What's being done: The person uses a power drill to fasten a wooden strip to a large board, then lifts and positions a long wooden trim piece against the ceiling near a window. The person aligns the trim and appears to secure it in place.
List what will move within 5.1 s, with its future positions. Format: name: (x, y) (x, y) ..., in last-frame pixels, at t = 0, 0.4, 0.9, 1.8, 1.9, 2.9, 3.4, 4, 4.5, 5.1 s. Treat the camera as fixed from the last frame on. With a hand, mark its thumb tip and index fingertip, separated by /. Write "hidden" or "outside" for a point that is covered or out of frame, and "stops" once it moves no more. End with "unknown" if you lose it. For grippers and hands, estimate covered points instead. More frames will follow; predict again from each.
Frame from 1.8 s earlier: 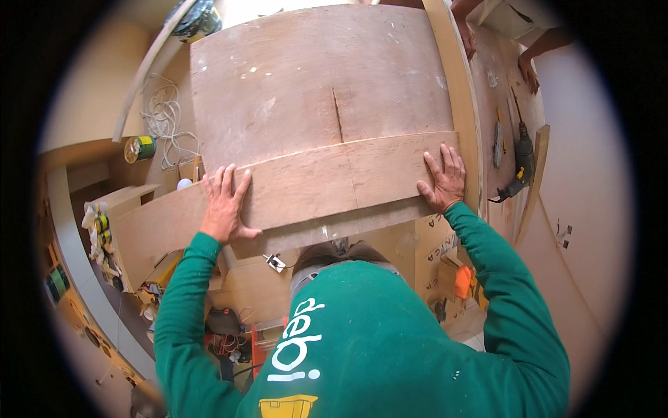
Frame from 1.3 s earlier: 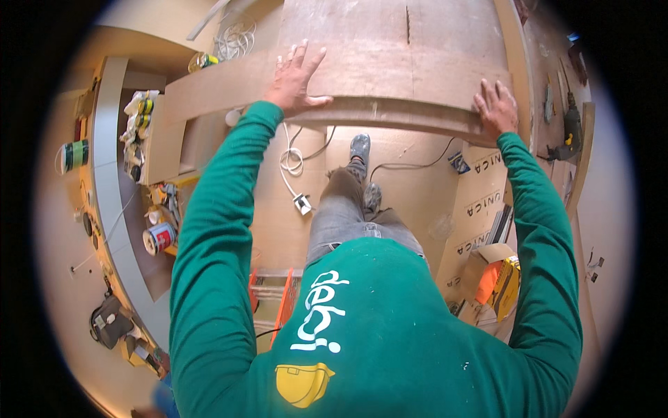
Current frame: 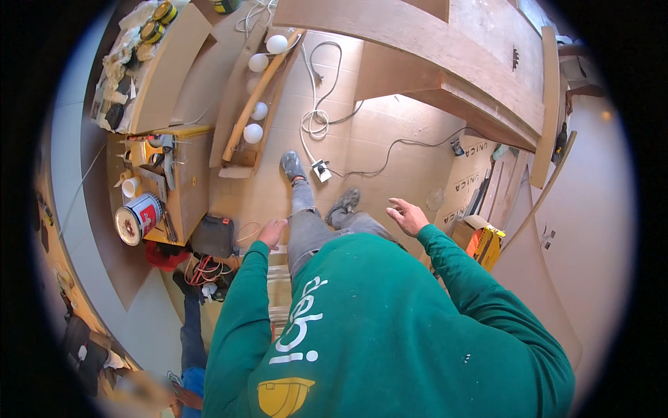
white extension socket box: (322, 171) (322, 171) (322, 171) (322, 171) (322, 171) (322, 171) (330, 163) (361, 167) (361, 167) (329, 159)
black plug with dark cord: (319, 78) (319, 78) (319, 78) (319, 78) (319, 78) (310, 189) (312, 173) (306, 195) (315, 182) (326, 168)
black plug with knotted cord: (322, 168) (322, 168) (322, 168) (322, 168) (322, 168) (322, 168) (327, 161) (360, 165) (344, 162) (330, 159)
left hand: (286, 220)/(278, 221) (265, 177)/(260, 175) (287, 198)/(278, 198) (305, 103)/(299, 104) (308, 84)/(303, 86) (319, 190)/(321, 189) (325, 162)/(324, 160) (339, 170)/(349, 158) (427, 131)/(443, 125) (328, 164)/(328, 157)
right hand: (388, 211)/(391, 200) (390, 217)/(392, 211) (401, 222)/(400, 219) (318, 188)/(317, 187) (309, 175)/(307, 175) (325, 187)/(316, 190) (323, 173)/(317, 181) (317, 190)/(311, 196) (331, 193)/(332, 195) (334, 169)/(334, 173)

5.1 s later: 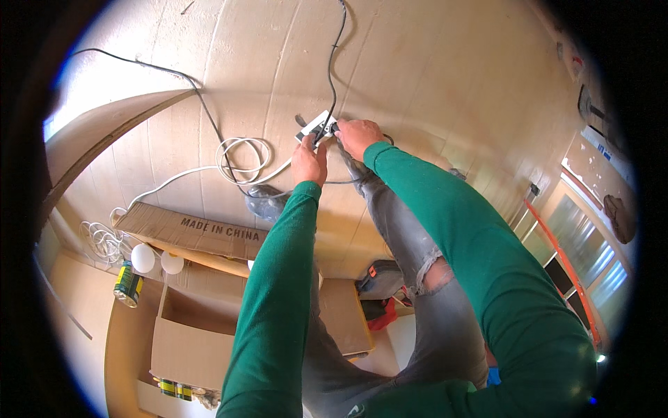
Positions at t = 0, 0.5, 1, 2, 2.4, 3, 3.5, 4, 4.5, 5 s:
white extension socket box: (317, 127) (321, 125) (327, 125) (299, 133) (306, 134) (299, 144) (304, 143) stops
black plug with dark cord: (335, 127) (338, 122) (348, 125) (305, 142) (306, 149) (309, 143) (317, 139) (321, 151) stops
black plug with knotted cord: (316, 134) (323, 130) (332, 129) (289, 150) (289, 149) (295, 151) (301, 153) (310, 161) stops
left hand: (325, 143)/(312, 136) (328, 139)/(322, 143) (335, 138)/(327, 135) (294, 153)/(293, 152) (296, 158)/(293, 156) (296, 157)/(295, 154) (303, 158)/(299, 158) (313, 166)/(307, 159) stops
right hand: (337, 133)/(345, 131) (340, 126)/(344, 121) (349, 128)/(353, 128) (299, 145)/(303, 144) (298, 150)/(302, 150) (305, 145)/(310, 143) (317, 143)/(321, 140) (313, 154)/(320, 151) (311, 156)/(317, 154) (314, 153)/(320, 149)

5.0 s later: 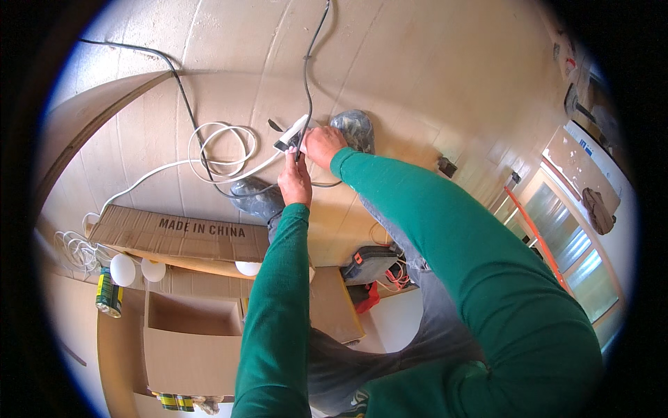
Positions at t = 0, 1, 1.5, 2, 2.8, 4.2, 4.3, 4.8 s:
white extension socket box: (292, 134) (295, 138) (298, 155) (298, 158) (295, 147) (304, 141) (307, 141) (297, 128)
black plug with dark cord: (306, 140) (306, 138) (304, 158) (306, 162) (306, 145) (310, 147) (316, 146) (331, 134)
black plug with knotted cord: (295, 148) (293, 145) (287, 162) (268, 160) (263, 142) stops
left hand: (301, 156)/(295, 151) (299, 152)/(295, 157) (290, 170)/(288, 175) (261, 168)/(264, 170) (282, 173)/(275, 171) (295, 153)/(309, 127) (294, 153)/(309, 127) (302, 150)/(285, 122)
right hand: (303, 142)/(310, 138) (303, 141)/(310, 138) (308, 164)/(314, 161) (307, 167)/(320, 166) (313, 149)/(323, 151) (310, 150)/(319, 154) (313, 151)/(324, 153) (332, 146)/(337, 150)

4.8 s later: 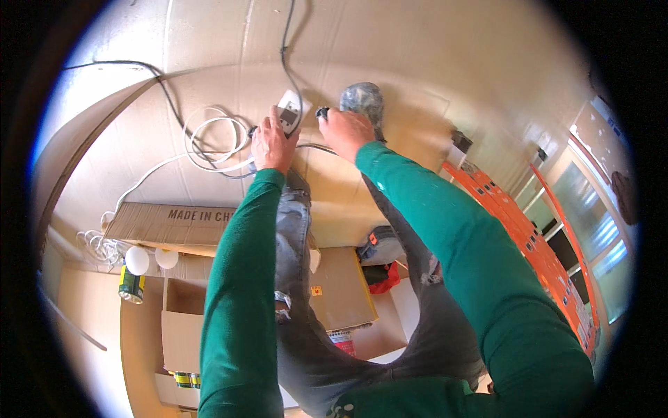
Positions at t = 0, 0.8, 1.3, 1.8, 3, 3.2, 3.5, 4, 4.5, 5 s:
white extension socket box: (288, 111) (292, 112) (292, 112) (281, 108) (271, 114) (275, 113) (274, 118) (271, 109) (271, 109) hidden
black plug with dark cord: (323, 113) (303, 165) (315, 156) (296, 145) (281, 126) (282, 123) (282, 128) (277, 117) (277, 117) hidden
black plug with knotted cord: (253, 132) (253, 132) (171, 81) (191, 79) (191, 79) (191, 79) (191, 79) (191, 79) (191, 79) hidden
left hand: (295, 132)/(274, 106) (238, 93)/(236, 93) (184, 104)/(182, 96) (289, 99)/(288, 86) (267, 108)/(259, 103) (273, 106)/(263, 102) (269, 112)/(261, 107) (275, 168)/(242, 146) (215, 396)/(211, 374) outside/(176, 412)
right hand: (323, 125)/(331, 129) (299, 166)/(304, 175) (311, 156)/(312, 168) (295, 145)/(289, 164) (281, 126)/(278, 142) (280, 121)/(278, 139) (283, 129)/(281, 146) (285, 147)/(309, 139) (482, 228)/(469, 218) unknown

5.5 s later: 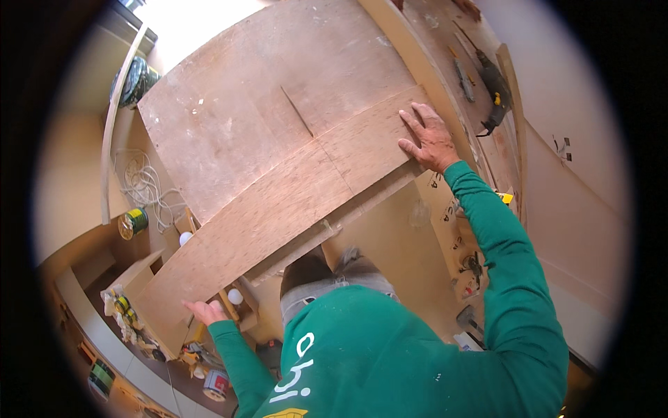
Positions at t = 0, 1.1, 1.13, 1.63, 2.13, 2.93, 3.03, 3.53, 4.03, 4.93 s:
long plywood plank: (282, 204) (301, 189) (301, 190) (298, 201) (296, 196) (297, 183) (296, 187) (289, 194) (294, 183) (295, 182)
left hand: (183, 300)/(189, 294) (176, 292)/(187, 290) (176, 291)/(187, 290) (174, 289)/(187, 288) (175, 287)/(187, 286) (171, 283)/(186, 283) (170, 282)/(185, 282) (170, 282)/(185, 284) (170, 283)/(184, 284) (181, 278)/(195, 277)

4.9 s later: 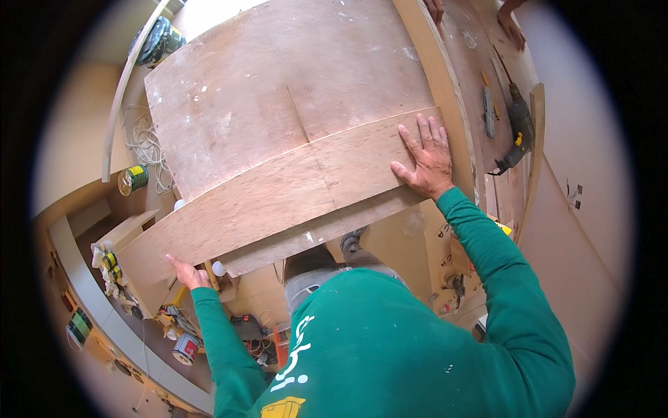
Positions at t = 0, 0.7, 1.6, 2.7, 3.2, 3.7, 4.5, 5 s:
long plywood plank: (284, 193) (284, 197) (296, 227) (281, 205) (285, 204) (284, 202) (281, 193) (282, 192)
left hand: (167, 255)/(181, 253) (170, 260)/(182, 257) (174, 272)/(187, 269) (247, 262)/(220, 213) (246, 259)/(221, 212) (242, 255)/(219, 207) (239, 250)/(216, 202) (240, 251)/(214, 200)

